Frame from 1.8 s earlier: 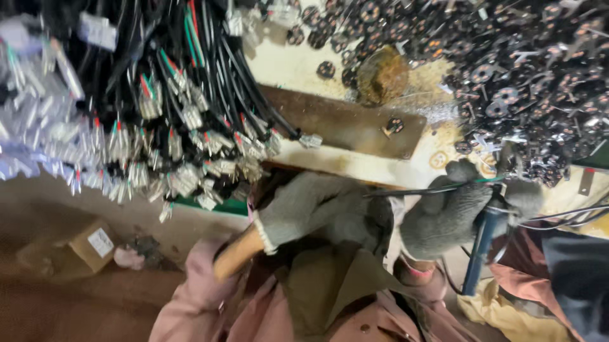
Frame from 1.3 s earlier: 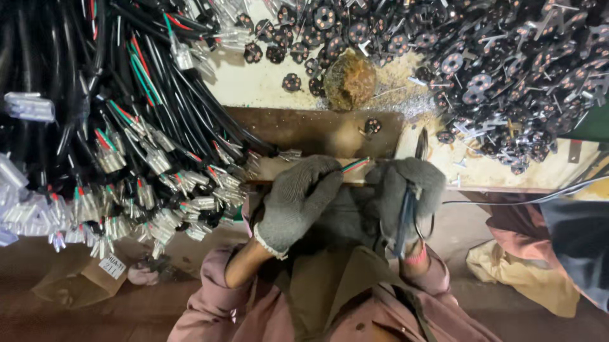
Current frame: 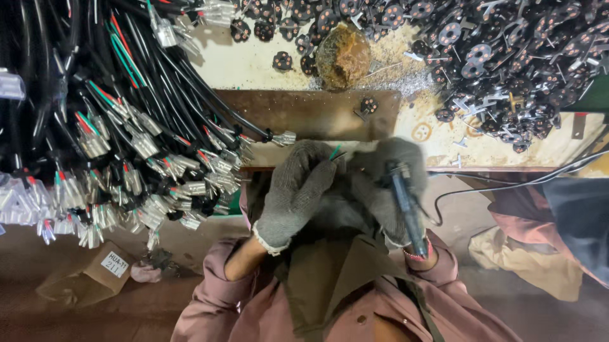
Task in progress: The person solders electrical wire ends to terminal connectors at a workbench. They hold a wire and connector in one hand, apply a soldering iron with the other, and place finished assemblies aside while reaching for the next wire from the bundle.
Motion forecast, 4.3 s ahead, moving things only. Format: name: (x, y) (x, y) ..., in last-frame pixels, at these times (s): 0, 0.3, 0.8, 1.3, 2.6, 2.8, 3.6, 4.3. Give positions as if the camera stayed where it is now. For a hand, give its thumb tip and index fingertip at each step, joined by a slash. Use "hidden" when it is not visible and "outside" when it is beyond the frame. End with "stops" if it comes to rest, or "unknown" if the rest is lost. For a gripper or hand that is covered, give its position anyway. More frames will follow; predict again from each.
blue-handled soldering iron: (398, 188) (406, 191) (418, 173) (421, 171) (407, 169) (399, 195) (397, 193) (390, 194)
black cable with red and green wires: (333, 157) (348, 186) (353, 170) (359, 168) (342, 132) (344, 133) (345, 135) hidden
round black terminal connector: (367, 106) (367, 106) (367, 106) (367, 106) (351, 126) stops
left hand: (329, 167)/(333, 163) (339, 182)/(345, 179) (347, 179)/(348, 170) (351, 181)/(352, 173) (342, 143)/(339, 133) (346, 140)/(343, 131) (343, 145)/(339, 139) (348, 155)/(349, 132)
right hand: (353, 173)/(358, 161) (358, 182)/(388, 160) (371, 170)/(399, 141) (368, 184)/(397, 155) (366, 167)/(380, 137) (376, 175)/(385, 161) (371, 183)/(380, 170) (369, 177)/(376, 166)

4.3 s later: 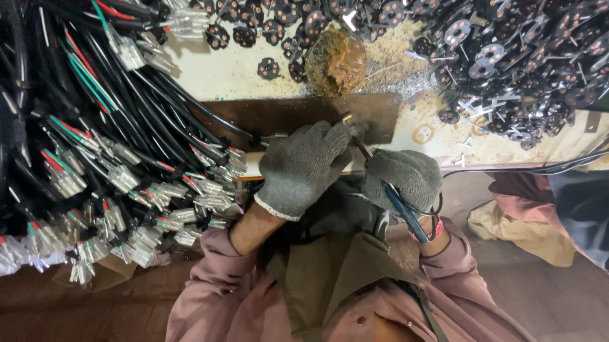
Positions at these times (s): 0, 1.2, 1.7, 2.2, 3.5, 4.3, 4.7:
blue-handled soldering iron: (390, 191) (391, 188) (393, 184) (390, 190) (375, 196) (415, 168) (414, 153)
black cable with red and green wires: hidden hidden hidden hidden hidden (350, 149) (354, 134)
round black terminal connector: (349, 126) (349, 121) (348, 119) (348, 124) hidden (358, 133) (351, 112)
left hand: (346, 153)/(346, 129) (345, 153)/(344, 132) (345, 148)/(347, 126) (348, 155)/(342, 134) (350, 141)/(335, 133) (344, 159)/(345, 146) (352, 140)/(348, 130)
right hand: (368, 172)/(376, 163) (371, 172)/(374, 161) (365, 174)/(376, 157) (371, 172)/(382, 166) (356, 170)/(357, 167) (370, 151)/(382, 149) (372, 136)/(391, 132)

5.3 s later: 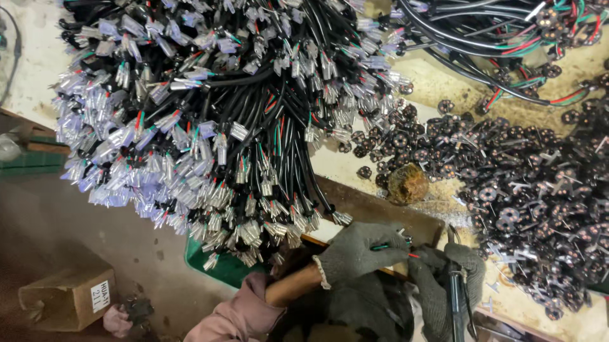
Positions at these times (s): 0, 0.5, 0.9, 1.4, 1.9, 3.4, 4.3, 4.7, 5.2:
blue-handled soldering iron: (456, 283) (458, 292) (451, 292) (423, 284) (425, 286) (417, 316) (423, 315) (425, 320) (422, 311)
black cable with red and green wires: (392, 247) (367, 180) (372, 183) (401, 254) hidden hidden hidden hidden hidden
round black terminal connector: (404, 237) (360, 166) (366, 174) hidden hidden (394, 244) hidden hidden hidden
left hand: (400, 259)/(400, 252) (367, 196)/(368, 190) (372, 199)/(372, 197) (398, 255)/(392, 248) (400, 246)/(401, 232) (387, 258)/(391, 241) (387, 259)/(391, 240) (389, 257)/(390, 244) (385, 261)/(389, 244)
right hand: (420, 251)/(443, 250) (429, 260)/(459, 262) (423, 259)/(450, 260) (401, 257)/(424, 238) (400, 256)/(417, 239) (394, 299)/(406, 285) (398, 295)/(412, 280) (399, 297)/(408, 281) (397, 292)/(412, 279)

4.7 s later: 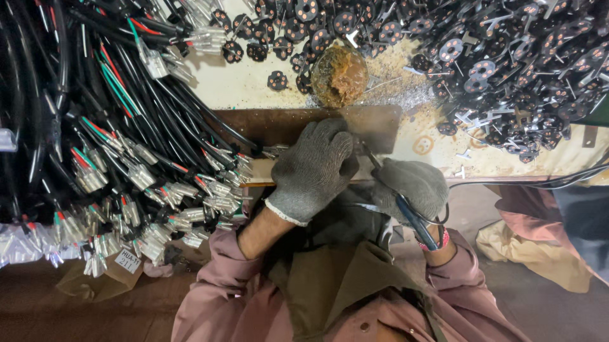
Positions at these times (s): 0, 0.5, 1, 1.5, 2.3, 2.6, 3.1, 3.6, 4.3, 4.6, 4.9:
blue-handled soldering iron: (402, 202) (396, 198) (399, 196) (418, 200) (432, 174) (439, 198) (405, 173) (406, 158) (387, 189) (435, 174) (431, 188)
round black terminal connector: hidden hidden (356, 138) (355, 141) (334, 143) (335, 141) (337, 138) (337, 138) (339, 141) (340, 139) hidden
left hand: (351, 156)/(348, 142) (349, 160)/(348, 143) (356, 164)/(350, 145) (351, 158)/(349, 145) (330, 154)/(327, 147) (331, 151)/(328, 146) (333, 143)/(326, 142) (335, 143)/(328, 143) (336, 153)/(332, 144) (334, 149)/(331, 142) (355, 164)/(352, 149)
right hand: (373, 188)/(377, 171) (369, 187)/(381, 170) (373, 187)/(382, 171) (390, 170)/(391, 166) (406, 131)/(408, 126) (401, 146)/(431, 136) (389, 144)/(395, 138) (367, 134)/(405, 115) (375, 159)/(373, 140) (396, 153)/(412, 136) (392, 162)/(408, 148)

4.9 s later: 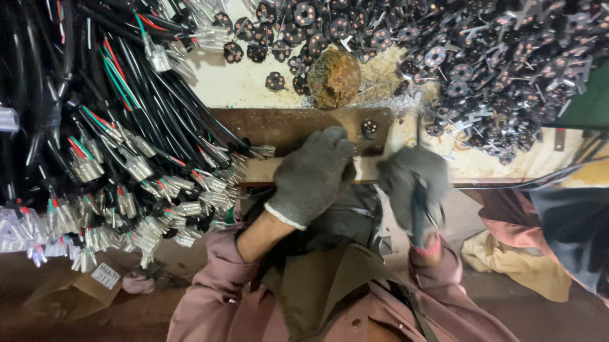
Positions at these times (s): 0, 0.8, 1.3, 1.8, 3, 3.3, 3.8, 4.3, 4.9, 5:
blue-handled soldering iron: (419, 190) (443, 168) (436, 161) (429, 162) (415, 181) (405, 202) (402, 188) (411, 194) (390, 196) (402, 189)
black cable with red and green wires: hidden hidden hidden hidden (357, 183) (353, 171) (345, 167) (349, 180) (343, 171) (344, 175)
left hand: (347, 168)/(344, 152) (379, 195)/(393, 165) (205, 136)/(183, 79) (225, 145)/(210, 116) (350, 165)/(349, 147) (340, 194)/(341, 183) (334, 180)/(335, 168) (340, 196)/(343, 175) (331, 181)/(337, 168) (334, 186)/(337, 172)
right hand: (382, 165)/(397, 152) (398, 151)/(402, 138) (408, 137)/(412, 118) (406, 135)/(429, 132) (383, 179)/(393, 168) (375, 172)/(386, 163) (358, 177)/(377, 159) (346, 193)/(354, 175) (345, 188)/(363, 177) (353, 182)/(369, 172)

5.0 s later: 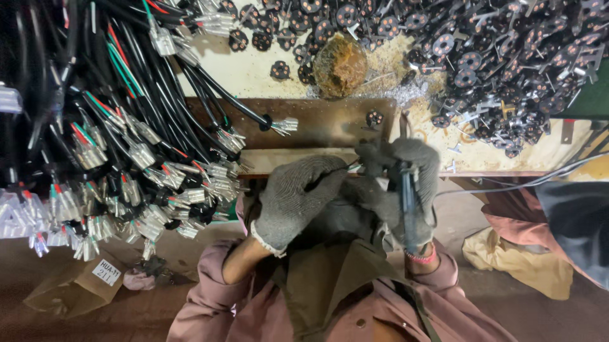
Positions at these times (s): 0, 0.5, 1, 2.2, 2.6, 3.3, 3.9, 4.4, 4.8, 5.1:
blue-handled soldering iron: (406, 182) (423, 178) (423, 177) (399, 195) (392, 194) stops
round black terminal connector: (374, 119) (374, 119) (374, 119) (352, 133) (352, 133) hidden hidden hidden hidden hidden
black cable with red and green wires: (348, 168) (357, 174) (333, 172) (344, 140) (345, 139) hidden hidden hidden hidden hidden
left hand: (338, 179)/(341, 165) (357, 183)/(354, 173) (353, 171)/(350, 159) (338, 148)/(338, 139) (346, 150)/(337, 144) (355, 153)/(349, 141) (352, 158)/(351, 139) (358, 167)/(347, 141) stops
right hand: (357, 176)/(373, 166) (383, 167)/(407, 149) (377, 168)/(398, 151) (378, 186)/(383, 172) (368, 181)/(378, 168) (370, 182)/(378, 170) (370, 188)/(382, 171) (369, 188)/(377, 175) (365, 185)/(375, 171) (367, 185)/(374, 170)

